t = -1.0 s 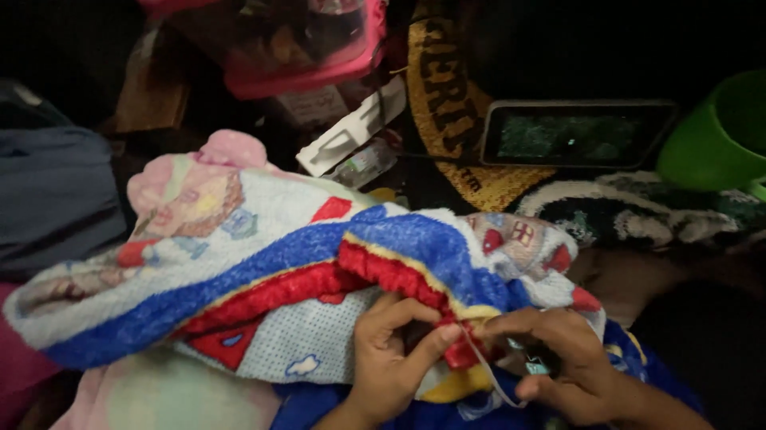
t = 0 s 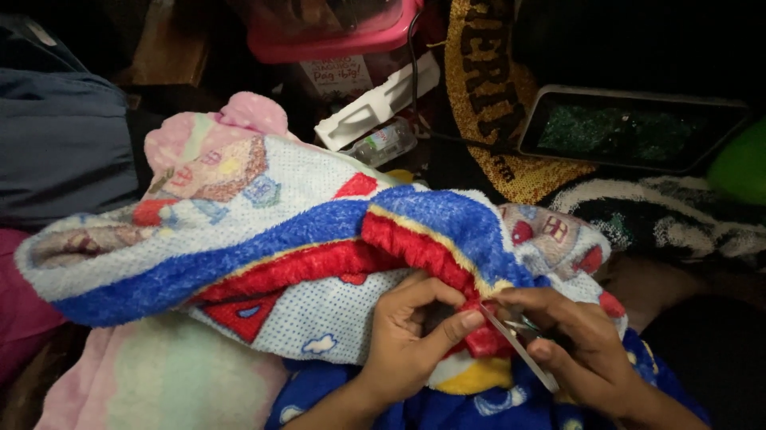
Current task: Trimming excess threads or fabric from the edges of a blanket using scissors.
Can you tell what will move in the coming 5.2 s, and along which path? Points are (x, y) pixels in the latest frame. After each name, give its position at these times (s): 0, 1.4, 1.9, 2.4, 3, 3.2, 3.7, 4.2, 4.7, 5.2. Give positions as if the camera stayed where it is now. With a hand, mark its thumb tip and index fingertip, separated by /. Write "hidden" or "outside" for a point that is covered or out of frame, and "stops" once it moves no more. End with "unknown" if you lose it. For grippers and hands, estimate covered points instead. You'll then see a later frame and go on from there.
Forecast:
small metal scissors: (517, 324) (510, 316) stops
left hand: (479, 314)/(468, 312) (475, 311)/(466, 309) (475, 310)/(466, 310) (473, 310)/(463, 308) (471, 309)/(463, 308) (471, 307)/(462, 306) (469, 308)/(460, 306) (463, 301)/(456, 303) (465, 305)/(457, 301) (471, 312)/(462, 305)
right hand: (533, 340)/(503, 296) (525, 334)/(505, 310) (525, 335)/(509, 321) (526, 336)/(515, 330) (523, 336)/(509, 324) (522, 337)/(515, 330) (524, 333)/(509, 334) (512, 337)/(498, 298) (512, 338)/(497, 295) (518, 330)/(512, 320)

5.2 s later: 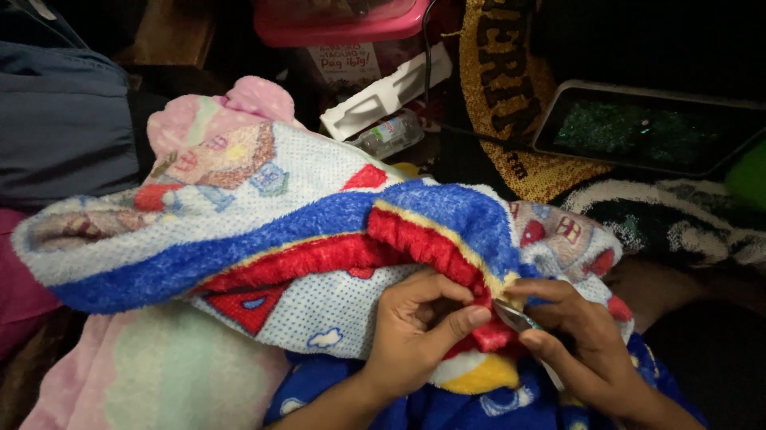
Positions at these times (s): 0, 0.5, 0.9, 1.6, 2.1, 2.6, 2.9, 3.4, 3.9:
small metal scissors: (518, 317) (525, 314) (568, 335) (568, 325) (525, 328) (514, 320) (514, 316) (520, 319) (523, 328)
left hand: (485, 312)/(475, 305) (487, 313)/(479, 305) (514, 350)/(499, 337) (502, 326)/(487, 316) (488, 309)/(476, 302) (472, 295)/(470, 297) (473, 296)/(470, 298) (480, 303)/(475, 303) (477, 302)/(473, 298)
right hand: (530, 333)/(525, 322) (539, 331)/(525, 317) (534, 335)/(542, 312) (538, 330)/(545, 289) (543, 347)/(532, 343) (535, 338)/(507, 307) (527, 336)/(507, 305) (533, 339)/(519, 313) (531, 345)/(529, 330)

